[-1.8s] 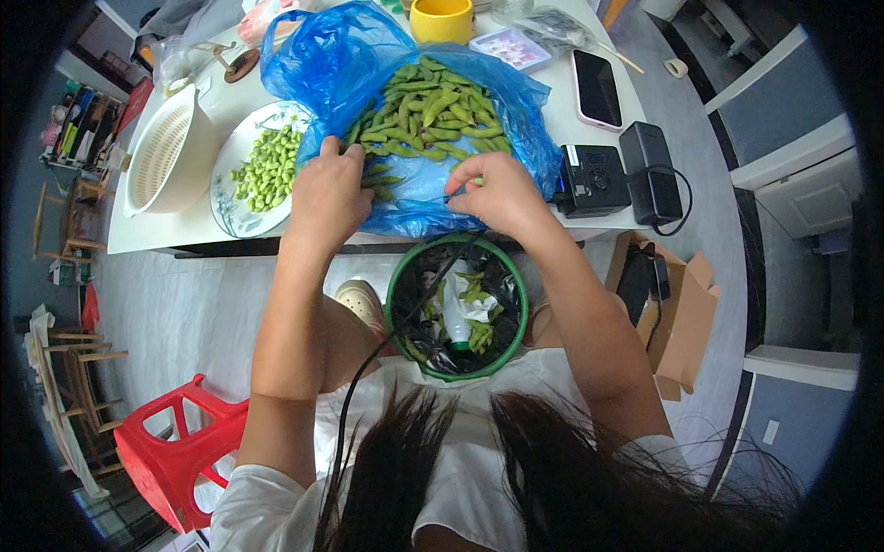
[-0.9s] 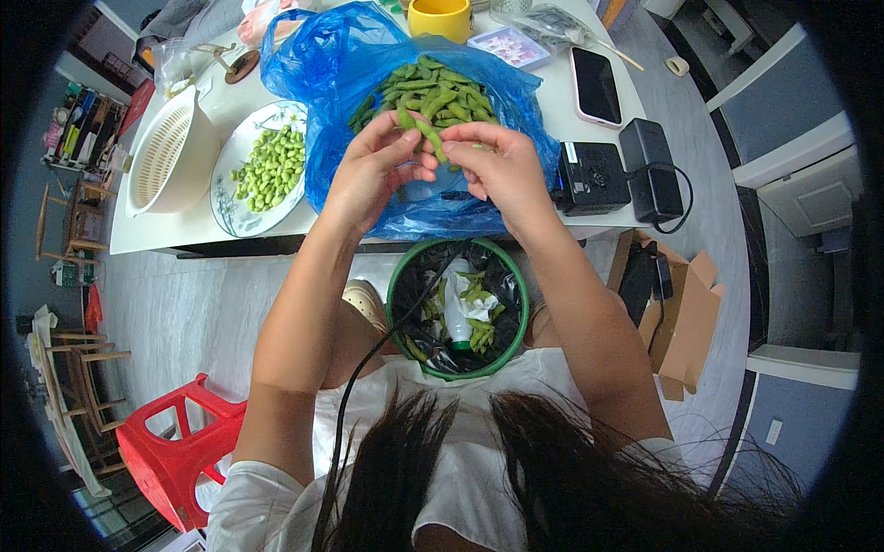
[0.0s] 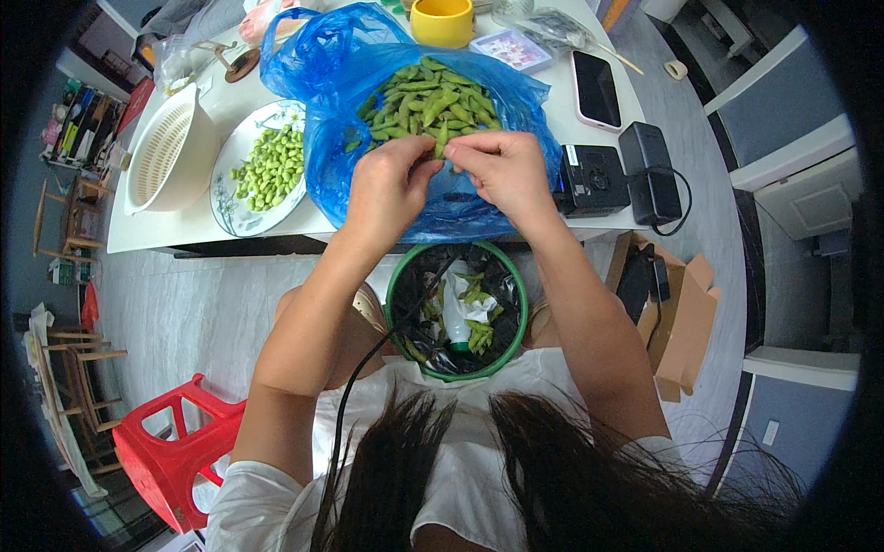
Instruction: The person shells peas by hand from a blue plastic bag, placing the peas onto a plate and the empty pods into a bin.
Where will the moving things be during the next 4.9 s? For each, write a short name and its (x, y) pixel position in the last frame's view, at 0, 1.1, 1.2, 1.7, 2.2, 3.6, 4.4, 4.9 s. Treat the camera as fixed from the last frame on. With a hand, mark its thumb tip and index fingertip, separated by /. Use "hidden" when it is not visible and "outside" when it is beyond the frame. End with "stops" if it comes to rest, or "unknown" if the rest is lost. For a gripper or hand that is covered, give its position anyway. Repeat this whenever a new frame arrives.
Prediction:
green pea pod: (441, 142) (446, 138) (447, 137) (445, 138) (457, 150) hidden hidden hidden
handful of shelled peas: hidden (487, 157) (490, 158) (477, 163) (469, 169) (506, 165) hidden hidden
left hand: (435, 165)/(431, 145) (440, 153)/(441, 147) (437, 151)/(440, 147) (428, 138)/(435, 132) (451, 162)/(445, 151) (477, 269)/(468, 250) (432, 161)/(424, 150) (435, 166)/(433, 146)
right hand: (451, 153)/(449, 154) (467, 136)/(470, 148) (467, 138)/(472, 149) (465, 139)/(464, 147) (475, 134)/(455, 146) (490, 141)/(474, 140) (454, 155)/(449, 155) (452, 144)/(451, 148)

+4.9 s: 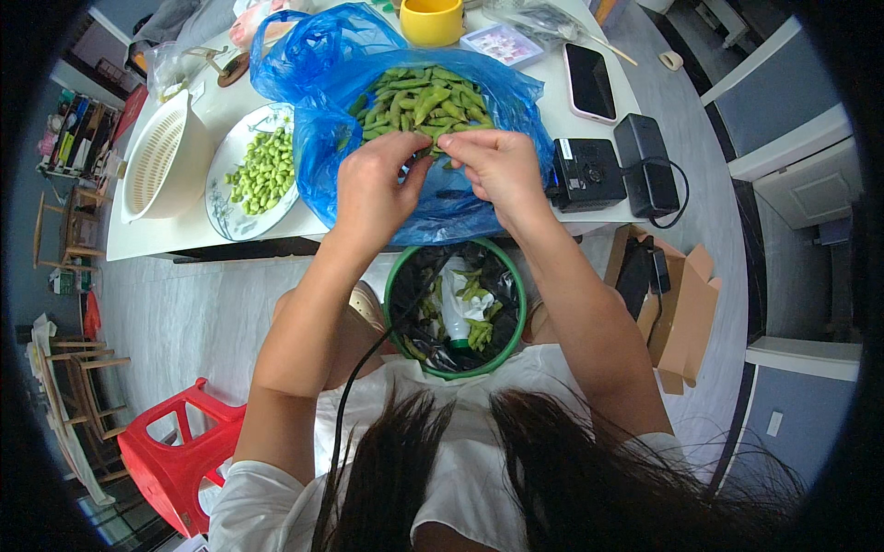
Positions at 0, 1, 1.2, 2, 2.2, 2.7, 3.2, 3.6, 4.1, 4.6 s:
green pea pod: (434, 149) (435, 151) (435, 148) (428, 157) (423, 154) (438, 166) (441, 177) (442, 156) (440, 142) (435, 134)
handful of shelled peas: hidden hidden hidden hidden (474, 166) (480, 142) (478, 153) (476, 163) (470, 157) (474, 153)
left hand: (426, 163)/(424, 143) (432, 165)/(428, 156) (434, 161)/(426, 150) (423, 146)/(425, 141) (416, 139)/(423, 137) (436, 161)/(438, 150) (438, 195)/(437, 169) (430, 179)/(432, 155) (428, 170)/(425, 146) (429, 159)/(426, 143)
right hand: (443, 140)/(443, 144) (444, 151)/(444, 151) (450, 147)/(446, 151) (451, 145)/(445, 146) (449, 146)/(442, 144) (445, 150)/(450, 147) (453, 156)/(451, 152) (465, 142)/(456, 139) (465, 127)/(452, 136) (458, 123)/(448, 129)

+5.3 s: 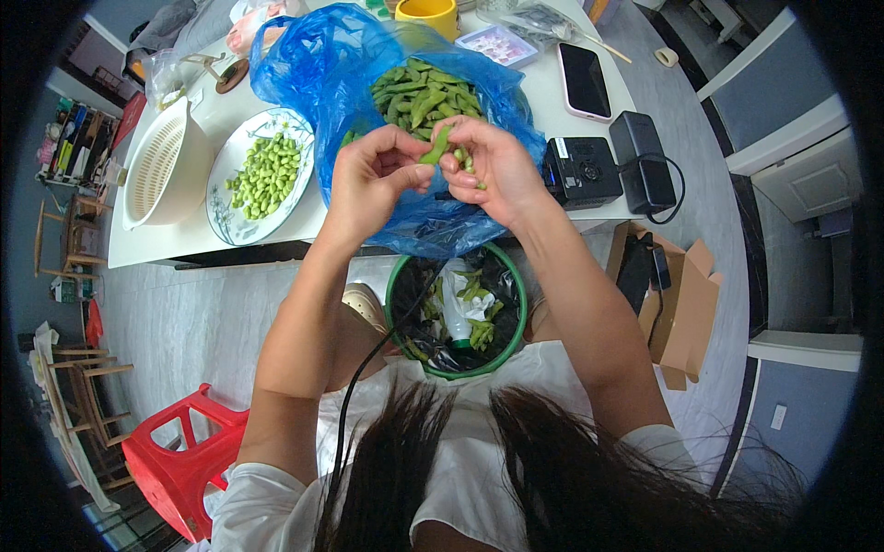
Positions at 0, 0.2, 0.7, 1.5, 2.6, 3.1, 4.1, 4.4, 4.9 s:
green pea pod: (438, 146) (434, 151) (419, 135) hidden (441, 140) (431, 131) (457, 185) hidden hidden
left hand: (430, 171)/(426, 154) (422, 171)/(421, 154) (408, 152)/(409, 135) (402, 139)/(401, 125) (423, 163)/(427, 153) (418, 148)/(420, 143) (445, 220)/(440, 191) (431, 223)/(435, 201) (382, 194)/(388, 171)
right hand: (459, 131)/(446, 139) (454, 142)/(440, 142) (466, 109)/(445, 123) (315, 88)/(308, 69) (445, 154)/(444, 153) (448, 139)/(446, 147) (466, 130)/(458, 134) (454, 156)/(454, 152) (446, 192)/(445, 186)

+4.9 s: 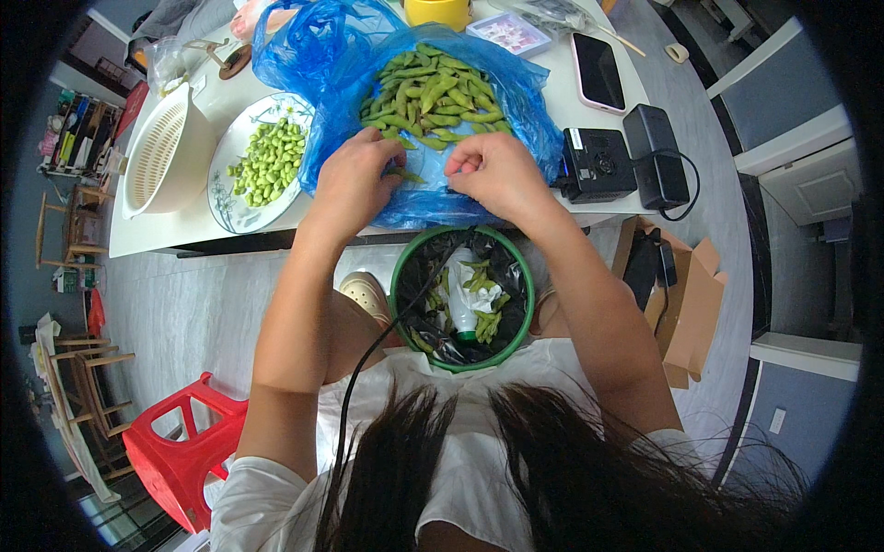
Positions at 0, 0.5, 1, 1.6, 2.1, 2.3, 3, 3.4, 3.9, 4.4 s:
green pea pod: (406, 174) (433, 145) (440, 148) (442, 141) (441, 140) (438, 139) hidden hidden hidden hidden
green pea pod: hidden hidden hidden hidden hidden hidden hidden (366, 183) (366, 152) (444, 138)
handful of shelled peas: hidden hidden hidden hidden (472, 155) (476, 154) (499, 149) hidden hidden hidden
left hand: (391, 181)/(397, 157) (433, 158)/(426, 142) (437, 166)/(431, 152) (443, 158)/(429, 145) (450, 158)/(430, 145) (445, 157)/(425, 148) (444, 260)/(451, 210) (352, 187)/(353, 168) (398, 155)/(387, 140) (442, 154)/(433, 139)
right hand: (458, 180)/(456, 174) (444, 143)/(443, 148) (447, 151)/(447, 156) (453, 142)/(452, 148) (460, 129)/(450, 140) (459, 131)/(446, 138) (496, 113)/(484, 119) (458, 151)/(453, 146) (450, 155)/(446, 155) (457, 139)/(457, 141)

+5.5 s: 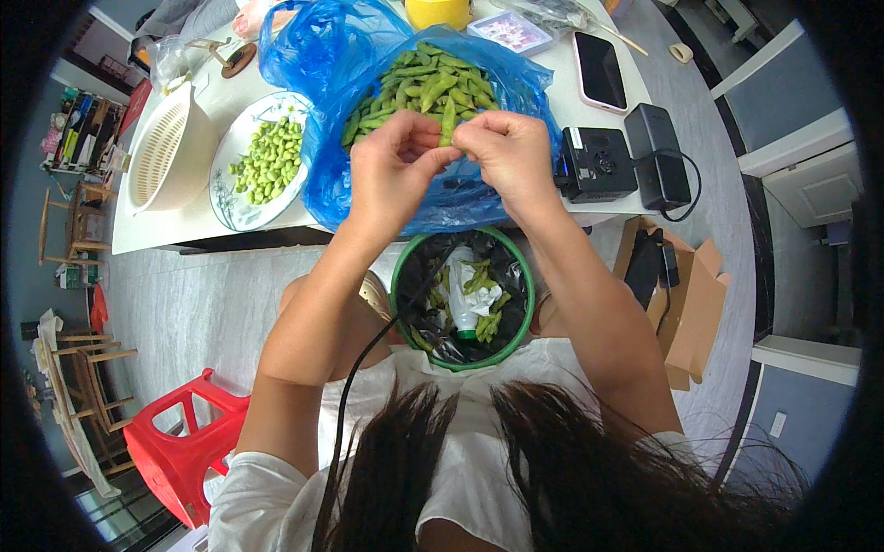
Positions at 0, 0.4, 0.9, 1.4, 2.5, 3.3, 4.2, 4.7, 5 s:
left hand: (455, 151)/(436, 135) (440, 137)/(435, 127) (453, 145)/(437, 140) (444, 135)/(431, 123) (436, 142)/(430, 134) (445, 141)/(439, 120) (460, 203)/(459, 187) (439, 140)/(443, 125) (442, 135)/(440, 134)
right hand: (457, 135)/(457, 142) (468, 126)/(472, 134) (459, 120)/(456, 135) (459, 125)/(450, 136) (455, 128)/(452, 135) (466, 121)/(464, 134) (473, 145)/(471, 137) (476, 149)/(478, 136) (466, 124)/(464, 124)

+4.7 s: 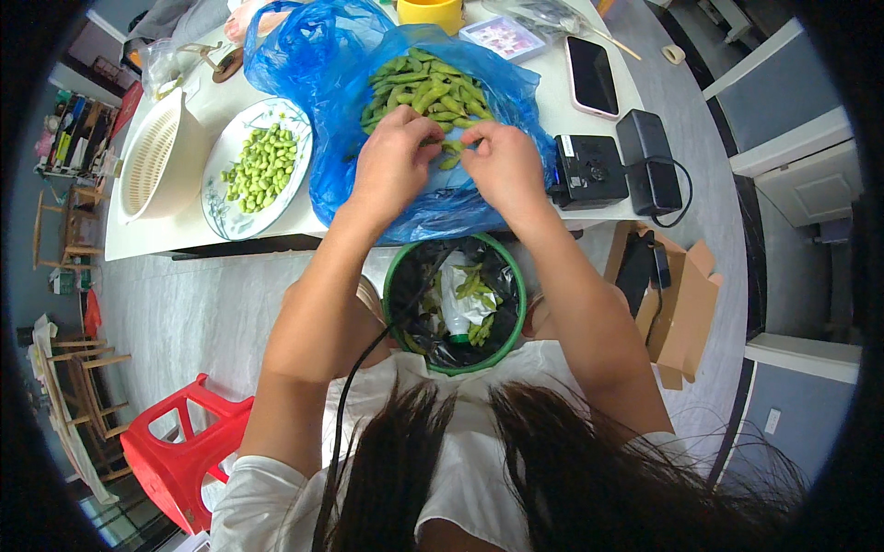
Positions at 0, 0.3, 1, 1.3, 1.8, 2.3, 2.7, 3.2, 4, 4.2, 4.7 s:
green pea pod: (449, 163) (449, 163) (449, 163) (449, 163) (436, 143) (434, 147) (438, 150) (433, 141) (446, 181) hidden hidden
green pea pod: (452, 148) (452, 148) (452, 148) (452, 148) (452, 148) (452, 148) (452, 148) (452, 148) (452, 148) (452, 148) (426, 148)
handful of shelled peas: hidden hidden hidden (488, 150) (477, 169) (483, 155) (489, 144) (487, 147) (484, 152) hidden hidden
left hand: (431, 147)/(434, 133) (434, 142)/(432, 142) (426, 140)/(428, 148) (432, 247)/(439, 240) (433, 161)/(427, 135) (430, 161)/(426, 145) (435, 164)/(434, 154) (431, 145)/(430, 132) (443, 198)/(441, 171) (441, 249)/(452, 215) (418, 152)/(427, 130)
right hand: (467, 156)/(470, 142) (458, 132)/(455, 132) (452, 137)/(449, 137) (458, 154)/(456, 144) (440, 144)/(441, 143) (445, 147)/(444, 145) (447, 147)/(447, 146) (453, 137)/(452, 143) (477, 115)/(470, 129) (456, 130)/(455, 132) (445, 150)/(448, 150)

